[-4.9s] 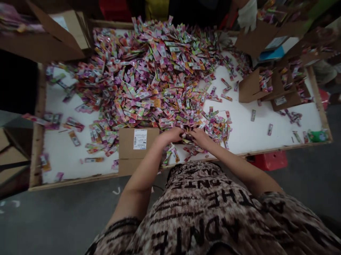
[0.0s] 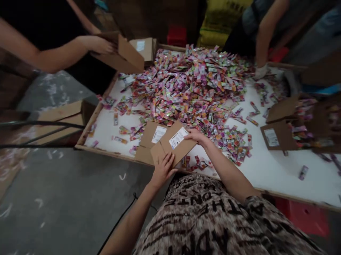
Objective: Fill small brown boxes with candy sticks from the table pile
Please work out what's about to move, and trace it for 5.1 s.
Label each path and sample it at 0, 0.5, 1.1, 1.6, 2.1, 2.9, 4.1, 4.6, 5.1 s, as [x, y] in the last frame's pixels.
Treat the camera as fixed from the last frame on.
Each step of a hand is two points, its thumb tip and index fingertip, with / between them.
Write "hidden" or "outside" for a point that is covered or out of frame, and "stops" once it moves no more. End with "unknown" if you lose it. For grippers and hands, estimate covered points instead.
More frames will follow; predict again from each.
small brown cardboard box: [173, 145] [220, 155] [233, 161] [236, 169] [236, 166] [185, 165] [196, 148] [202, 145] [202, 150]
handful of wrapped candy sticks: hidden hidden hidden hidden hidden hidden [232, 138] [213, 128] [206, 143]
left hand: [173, 167]/[173, 155] [199, 143]/[193, 140] [225, 156]/[216, 144] [215, 164]/[221, 160] [231, 169]/[229, 164] [180, 170]/[170, 167] [193, 151]/[183, 147] [200, 150]/[197, 148] [201, 161]/[190, 145]
right hand: [181, 137]/[182, 135] [237, 157]/[237, 154] [235, 163]/[238, 153] [245, 178]/[242, 166] [235, 166]/[234, 168] [196, 135]/[192, 131] [236, 138]/[245, 141] [210, 136]/[210, 131] [210, 146]/[205, 147]

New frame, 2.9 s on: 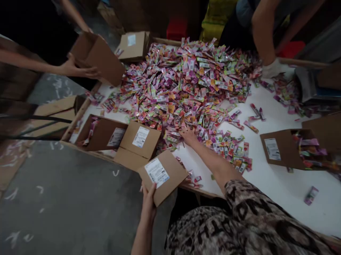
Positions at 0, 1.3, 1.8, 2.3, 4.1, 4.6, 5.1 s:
small brown cardboard box: [163, 176] [179, 156] [187, 153] [184, 159] [191, 153] stops
handful of wrapped candy sticks: hidden [225, 146] [201, 134] [190, 152] [193, 154] hidden hidden
small bunch of wrapped candy sticks: hidden hidden hidden hidden [196, 175] [212, 152] [186, 153]
left hand: [155, 181]/[147, 176] [174, 159]/[167, 153] [182, 159]/[181, 155] [179, 173]/[171, 152] [194, 182]/[197, 172] [200, 163]/[205, 152] [175, 145]/[177, 145]
right hand: [183, 140]/[179, 135] [229, 147]/[240, 151] [196, 143]/[198, 137] [192, 156]/[189, 155] unknown

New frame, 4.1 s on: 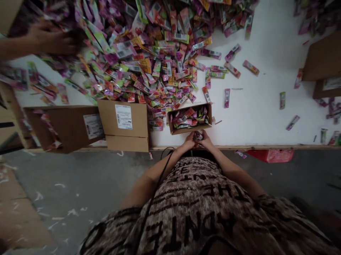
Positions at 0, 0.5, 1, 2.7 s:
small brown cardboard box: [190, 118] [190, 118] [191, 117] [220, 109]
small bunch of wrapped candy sticks: [198, 136] [217, 114] [185, 119] hidden
left hand: [197, 142]/[198, 133] [206, 129]/[210, 115] [169, 115]/[171, 114] [216, 112]/[207, 100]

